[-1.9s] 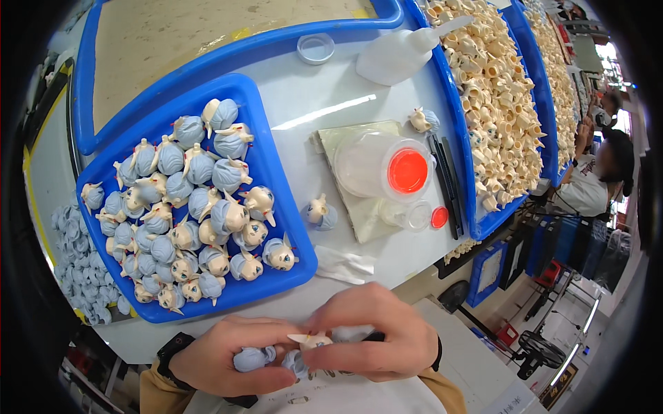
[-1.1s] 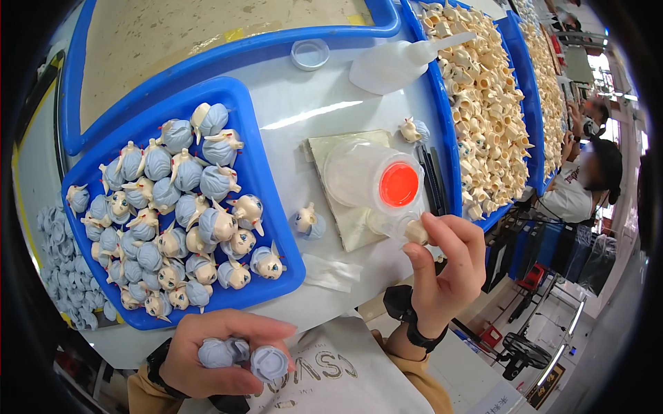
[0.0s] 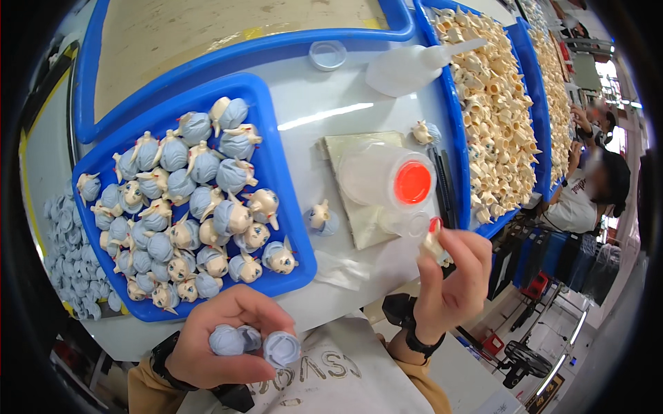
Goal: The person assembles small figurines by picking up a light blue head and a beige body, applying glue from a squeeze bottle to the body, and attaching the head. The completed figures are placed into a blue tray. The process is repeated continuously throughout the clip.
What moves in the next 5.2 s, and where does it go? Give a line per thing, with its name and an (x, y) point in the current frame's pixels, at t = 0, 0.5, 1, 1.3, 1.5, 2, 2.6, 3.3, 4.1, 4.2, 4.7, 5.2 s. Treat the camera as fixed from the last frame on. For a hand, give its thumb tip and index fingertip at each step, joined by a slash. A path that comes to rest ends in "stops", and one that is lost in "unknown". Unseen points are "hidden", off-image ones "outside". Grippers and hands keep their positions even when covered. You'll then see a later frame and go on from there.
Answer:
beige figurine head: (432, 246) (307, 348) (305, 360) (302, 352) (352, 312) (289, 270) (268, 259) stops
beige figurine head: hidden hidden hidden hidden hidden hidden hidden hidden (450, 305) (459, 254) (433, 232) (425, 230)
light blue hair piece: (282, 349) (288, 345) (292, 346) (287, 346) (333, 311) (306, 287) (281, 262) stops
light blue hair piece: hidden hidden hidden hidden hidden hidden hidden (288, 343) (272, 339) (263, 345) (276, 349) (277, 368)
light blue hair pieces: (232, 339) (237, 336) (239, 345) (235, 346) (194, 339) (184, 339) (190, 340) (243, 343) (239, 337) (238, 338) (235, 347) (234, 358)
left hand: (275, 379)/(283, 316) (289, 367)/(295, 321) (295, 365)/(289, 347) (291, 359)/(286, 344) (234, 352)/(239, 356) (150, 316)/(215, 331) (163, 338)/(203, 307) (277, 349)/(297, 323) (249, 331)/(276, 320) (236, 336)/(270, 325) (262, 362)/(287, 327) (267, 391)/(289, 346)
right hand: (411, 260)/(443, 238) (294, 374)/(316, 345) (291, 350)/(302, 325) (279, 358)/(295, 320) (315, 322)/(327, 297) (301, 289)/(287, 263) (298, 310)/(285, 282) (389, 360)/(387, 340) (406, 325)/(436, 294) (435, 274)/(465, 251) (416, 247)/(443, 222) (413, 248)/(436, 218)

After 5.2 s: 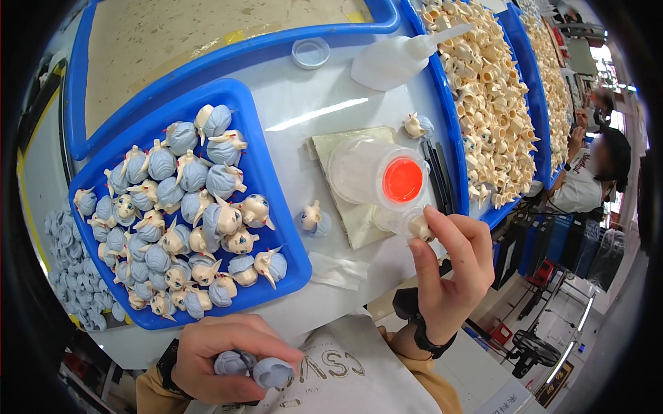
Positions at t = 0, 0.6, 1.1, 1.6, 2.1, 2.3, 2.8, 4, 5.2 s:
beige figurine head: (421, 227) (430, 237) (427, 233) (327, 370) (292, 355) (296, 362) (288, 301) (268, 266) (268, 266)
light blue hair piece: (273, 373) (276, 369) (274, 359) (287, 349) (283, 352) (286, 362) (280, 293) (260, 261) (260, 261)
light blue hair pieces: (234, 363) (235, 359) (232, 355) (241, 349) (241, 350) (225, 356) (175, 371) (212, 349) (239, 347)
left hand: (267, 394)/(288, 349) (274, 393)/(288, 345) (265, 374)/(289, 338) (286, 368)/(302, 326) (285, 355)/(306, 334) (288, 351)/(299, 354) (126, 352)/(182, 382) (203, 349)/(224, 343) (270, 366)/(294, 335)
right hand: (410, 244)/(432, 213) (414, 248)/(441, 221) (413, 245)/(441, 221) (316, 380)/(333, 356) (285, 358)/(297, 339) (286, 361)/(296, 333) (314, 307)/(294, 283) (497, 230)/(513, 214) (482, 214)/(488, 194)

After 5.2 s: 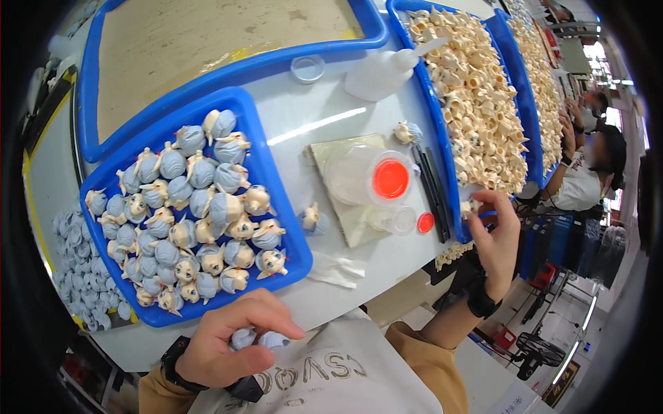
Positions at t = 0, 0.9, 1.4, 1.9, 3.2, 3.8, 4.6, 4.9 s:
beige figurine head: (469, 208) (425, 230) (410, 225) (414, 226) (285, 347) (328, 306) (286, 258) (287, 263)
light blue hair piece: (273, 342) (273, 346) (269, 342) (267, 341) (275, 345) (317, 305) (278, 262) (278, 264)
light blue hair pieces: (243, 338) (239, 339) (236, 339) (237, 336) (244, 335) (207, 322) (192, 347) (215, 349)
left hand: (272, 355)/(295, 328) (261, 366)/(279, 329) (254, 360)/(277, 325) (254, 359)/(272, 322) (268, 342)/(285, 335) (229, 353)/(232, 311) (154, 348)/(223, 345) (172, 341)/(234, 336)
right hand: (475, 215)/(480, 196) (409, 244)/(434, 221) (399, 242)/(420, 214) (403, 239)/(426, 215) (284, 359)/(285, 329) (317, 312)/(323, 280) (300, 279)/(296, 249) (298, 281)/(293, 259)

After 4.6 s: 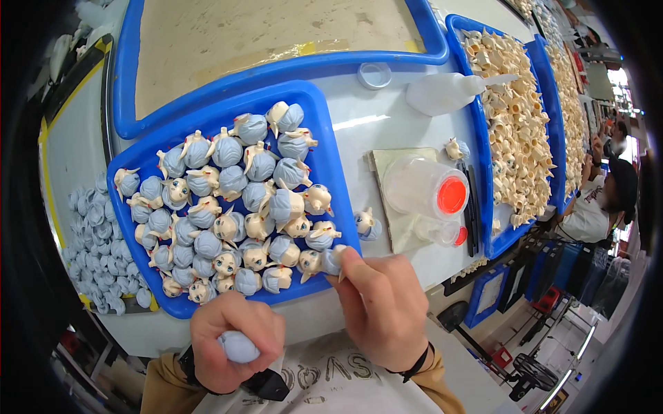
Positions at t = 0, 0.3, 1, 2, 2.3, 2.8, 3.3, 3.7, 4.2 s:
beige figurine head: (341, 259) (337, 263) (316, 261) stops
beige figurine head: hidden hidden hidden (365, 339) (356, 350) (349, 341) (469, 247) (457, 240) (451, 237)
light blue hair piece: (330, 262) (327, 264) (308, 257) stops
light blue hair piece: hidden (262, 345) (327, 351) (319, 346) (317, 345) (317, 337) (319, 338) (315, 345) (326, 342)
light blue hair pieces: (238, 347) (261, 348) (297, 347) (296, 352) (292, 343) (293, 337) stops
left hand: (198, 349)/(267, 344) (221, 342)/(279, 334) (334, 355)/(352, 345) (339, 362)/(352, 351) (330, 351)/(342, 343) (308, 324)/(341, 330) (311, 341)/(338, 324) (303, 346)/(336, 333) (320, 351)/(341, 329)
right hand: (342, 279)/(347, 251) (337, 281)/(341, 260) (505, 224)/(516, 202) (364, 339)/(370, 329) (358, 364)/(358, 349) (341, 358)/(353, 339) (463, 257)/(479, 240) (444, 250)/(466, 230) (440, 250)/(458, 220)

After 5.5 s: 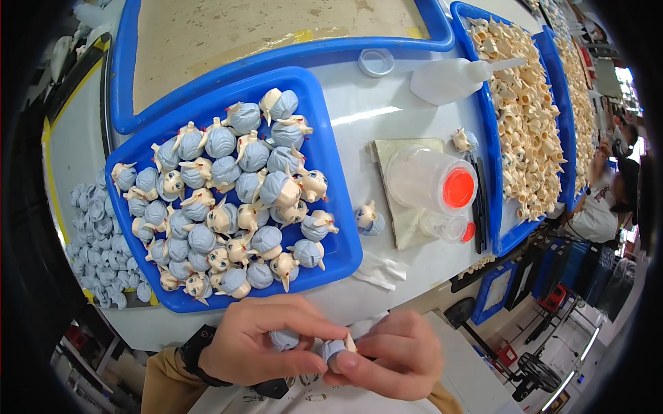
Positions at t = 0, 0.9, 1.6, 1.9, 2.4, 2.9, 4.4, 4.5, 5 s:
beige figurine head: (347, 350) (349, 283) (296, 273) stops
beige figurine head: hidden hidden hidden hidden (531, 215) (362, 346) (469, 245) (467, 244) (462, 239)
light blue hair piece: (334, 354) (340, 280) hidden hidden hidden hidden hidden hidden hidden
light blue hair pieces: (284, 338) (256, 375) (247, 316) hidden hidden hidden hidden hidden hidden
light blue hair piece: hidden hidden hidden hidden (331, 348) (338, 340) (320, 353) stops
left hand: (322, 365)/(339, 322) (295, 413)/(301, 392) (280, 317)/(273, 310) (298, 365)/(314, 349) (337, 361)/(353, 336) (334, 357)/(347, 320) (306, 372)/(311, 342) (308, 371)/(319, 349) (312, 375)/(328, 351)
right hand: (321, 369)/(346, 354) (336, 292)/(348, 245) (367, 307)/(363, 295) (516, 218)/(533, 192) (528, 218)/(541, 203) (348, 356)/(349, 358) (457, 261)/(482, 239) (457, 258)/(480, 236) (453, 254)/(473, 231)

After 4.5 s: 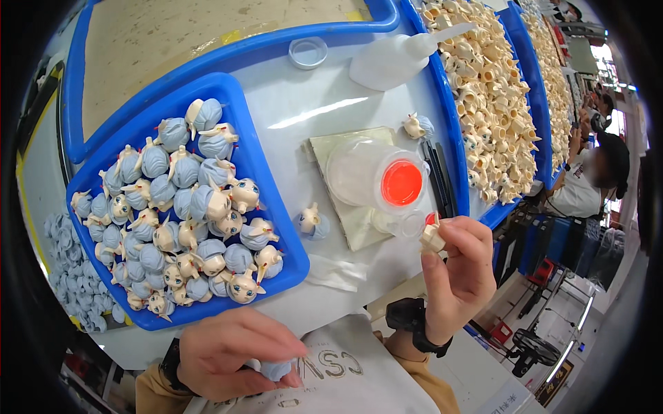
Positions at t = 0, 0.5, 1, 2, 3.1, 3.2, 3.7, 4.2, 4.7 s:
beige figurine head: (432, 238) (427, 233) (418, 231) (422, 304) (321, 346) (323, 346) (332, 342) (106, 174) (120, 166)
light blue hair piece: (276, 368) (279, 370) (282, 370) (292, 344) (300, 348) (300, 350) (308, 361) (87, 199) hidden
left hand: (271, 383)/(274, 363) (275, 387)/(284, 365) (275, 394)/(283, 356) (290, 367)/(280, 331) (284, 353)/(287, 309) (286, 351)/(292, 308) (305, 375)/(318, 332) (84, 244)/(67, 197) (111, 312)/(52, 267)
right hand: (423, 254)/(444, 229) (418, 249)/(436, 224) (415, 249)/(425, 214) (393, 311)/(424, 307) (298, 367)/(315, 349) (296, 365)/(314, 341) (296, 377)/(314, 346) (326, 378)/(337, 324) (397, 366)/(391, 323)

